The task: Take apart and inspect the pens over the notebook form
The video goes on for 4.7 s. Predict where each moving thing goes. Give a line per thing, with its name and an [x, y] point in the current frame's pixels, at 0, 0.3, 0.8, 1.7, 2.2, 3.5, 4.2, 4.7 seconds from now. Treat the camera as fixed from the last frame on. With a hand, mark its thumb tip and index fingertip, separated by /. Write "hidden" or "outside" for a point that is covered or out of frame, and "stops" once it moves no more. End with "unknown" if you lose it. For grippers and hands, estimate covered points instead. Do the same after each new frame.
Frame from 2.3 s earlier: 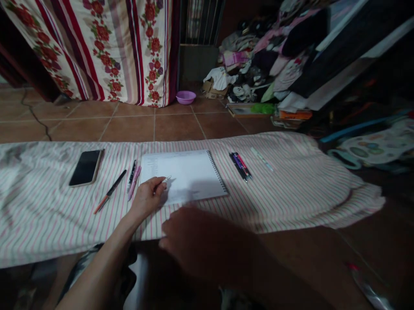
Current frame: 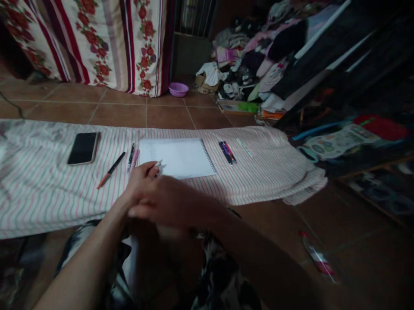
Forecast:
white pen with pink accents: [157, 165] [161, 163] [162, 159] stops
left hand: [159, 168]/[161, 167] [163, 164]/[165, 169] [164, 161]/[166, 167] [165, 158]/[167, 160] [166, 159]/[168, 161] [167, 155]/[166, 150] [167, 156]/[168, 154] [163, 157]/[164, 154]

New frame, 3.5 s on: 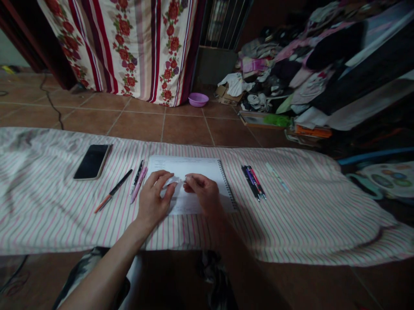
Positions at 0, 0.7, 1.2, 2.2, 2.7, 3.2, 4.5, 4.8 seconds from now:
right hand: [187, 177]/[185, 177] [196, 173]/[194, 174] [188, 177]/[186, 172] [189, 177]/[187, 175] stops

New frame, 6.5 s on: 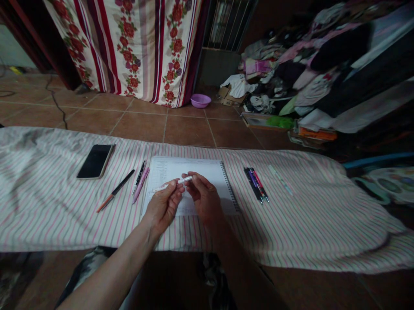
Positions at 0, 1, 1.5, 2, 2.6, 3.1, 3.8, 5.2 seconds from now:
white pen with pink accents: [173, 183] [191, 183] [193, 186] [191, 189] [196, 182] [201, 181] [198, 177] [190, 180]
left hand: [174, 184]/[178, 181] [179, 192]/[190, 181] [186, 199]/[190, 189] [182, 199]/[191, 190] [186, 202]/[190, 190] [192, 208]/[202, 192] [182, 220]/[193, 214] [182, 223]/[191, 210]
right hand: [193, 176]/[189, 174] [203, 173]/[204, 172] [201, 174]/[201, 173] [203, 173]/[203, 172] [197, 180]/[205, 170] [196, 180]/[195, 172] [190, 173]/[184, 174] [181, 181]/[178, 186]

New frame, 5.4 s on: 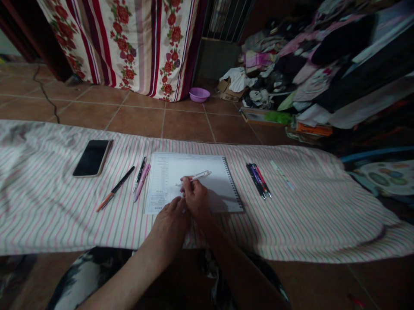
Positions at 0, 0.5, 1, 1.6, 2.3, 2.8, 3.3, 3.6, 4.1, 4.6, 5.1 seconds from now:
white pen with pink accents: [195, 177] [194, 177] [191, 179] [213, 177] [204, 183] [207, 183] [227, 182] [261, 186] [315, 181] [288, 171] [282, 172]
left hand: [187, 221]/[194, 208] [187, 220]/[194, 211] [184, 219]/[193, 215] [186, 216]/[193, 212] [189, 219]/[193, 220] [187, 220]/[191, 221] [189, 219]/[192, 219] [188, 219]/[191, 219] [189, 219]/[192, 219] [185, 220]/[191, 216] [187, 219]/[192, 215]
right hand: [185, 178]/[181, 182] [185, 178]/[181, 183] [185, 179]/[182, 184] [209, 172]/[199, 179] [196, 183]/[189, 188] [199, 183]/[193, 186] [222, 178]/[213, 189] [254, 182]/[239, 183] [307, 184]/[300, 186] [293, 179]/[291, 178] [291, 178]/[288, 176]

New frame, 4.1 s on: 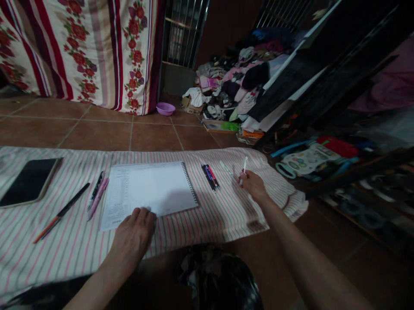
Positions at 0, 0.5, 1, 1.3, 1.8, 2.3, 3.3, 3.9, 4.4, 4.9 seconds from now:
white pen with pink accents: [243, 171] [231, 167] [227, 168] stops
black pen with white markings: [96, 189] [96, 189] [96, 189] [96, 189] [96, 189] [96, 189] [87, 176] [116, 183] [132, 192] [137, 192]
left hand: [148, 223]/[152, 222] [145, 224]/[153, 219] [147, 223]/[153, 219] [147, 224]/[151, 224] [131, 218]/[138, 214] [86, 194]/[93, 190] [94, 181]/[91, 182] [125, 184]/[122, 180] [124, 183]/[136, 186] [135, 196]/[141, 189]
right hand: [240, 174]/[237, 176] [234, 172]/[234, 172] [233, 171]/[232, 171] [211, 168]/[209, 166] [146, 186]/[142, 184] [137, 188]/[132, 187] [138, 189]/[133, 186] [140, 179]/[142, 178] [155, 175]/[154, 174] [145, 180]/[147, 182]

